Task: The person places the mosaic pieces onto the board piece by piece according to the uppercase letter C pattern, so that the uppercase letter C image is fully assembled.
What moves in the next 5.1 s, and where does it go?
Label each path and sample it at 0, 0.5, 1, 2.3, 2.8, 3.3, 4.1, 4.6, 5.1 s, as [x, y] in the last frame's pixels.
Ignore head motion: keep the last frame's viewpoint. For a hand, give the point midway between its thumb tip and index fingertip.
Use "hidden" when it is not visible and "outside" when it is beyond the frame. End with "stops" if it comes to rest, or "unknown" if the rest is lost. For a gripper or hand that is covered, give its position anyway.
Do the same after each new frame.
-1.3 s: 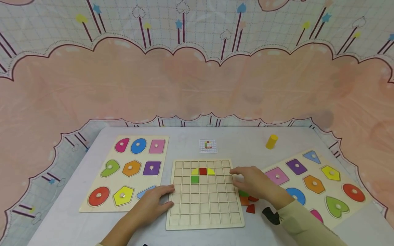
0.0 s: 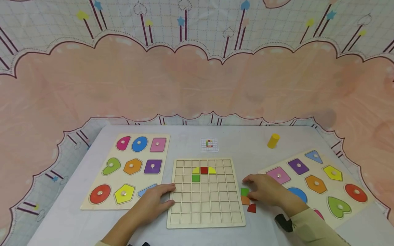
green square mosaic tile: [244, 191] [243, 190] [243, 186] [243, 184] [244, 183] [235, 180] [212, 182] [203, 182] [198, 183]
right hand: [240, 189] [240, 187] [240, 186] [239, 184] [241, 183] [233, 180] [210, 182] [201, 181] [197, 182]

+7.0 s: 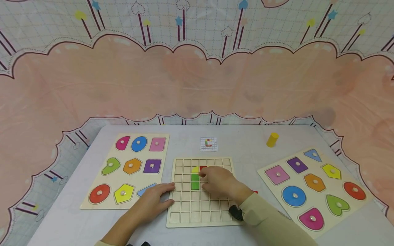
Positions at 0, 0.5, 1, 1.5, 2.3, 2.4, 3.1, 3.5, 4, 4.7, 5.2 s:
red quarter-circle mosaic tile: [255, 193] [254, 194] [253, 195] [252, 197] [249, 196] [249, 196] [250, 195] [244, 192] [230, 191] [211, 192] [205, 192]
right hand: [198, 181] [214, 180] [231, 187] [243, 196] [245, 196] [245, 196] [246, 195] [240, 192] [227, 191] [209, 192] [203, 191]

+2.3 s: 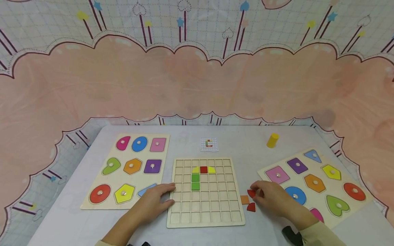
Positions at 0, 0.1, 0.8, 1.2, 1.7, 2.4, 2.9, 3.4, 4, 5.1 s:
red quarter-circle mosaic tile: [251, 193] [251, 194] [252, 193] [246, 190] [232, 189] [213, 189] [206, 190] [201, 190] [197, 193] [195, 197]
right hand: [246, 195] [246, 194] [247, 194] [242, 191] [228, 190] [210, 190] [205, 190] [198, 190] [193, 193] [193, 196]

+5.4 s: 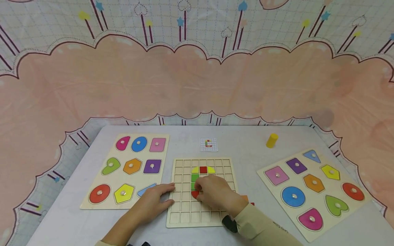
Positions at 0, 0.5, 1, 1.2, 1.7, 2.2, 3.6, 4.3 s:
right hand: [192, 194] [193, 193] [199, 190] [203, 188] [221, 189] [235, 194] [241, 195] [241, 195]

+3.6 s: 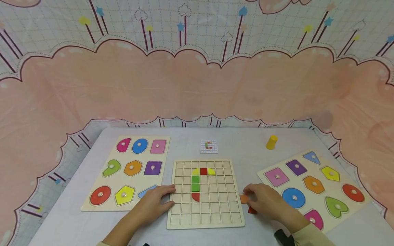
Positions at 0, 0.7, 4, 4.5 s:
orange square mosaic tile: [244, 199] [244, 199] [209, 197] [208, 197]
right hand: [240, 198] [240, 198] [207, 196] [204, 196]

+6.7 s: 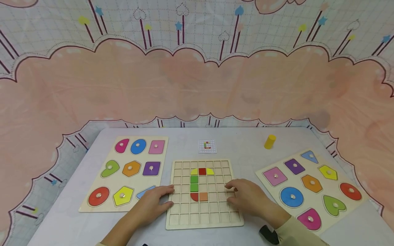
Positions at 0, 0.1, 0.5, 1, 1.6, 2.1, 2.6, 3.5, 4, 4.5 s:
red quarter-circle mosaic tile: hidden hidden [250, 211] [251, 207] [250, 203] [248, 200] [249, 198] [246, 194] stops
right hand: [222, 194] [226, 195] [238, 199] [241, 204] [241, 202] [239, 200] [241, 198] [242, 192] [240, 194] [237, 195]

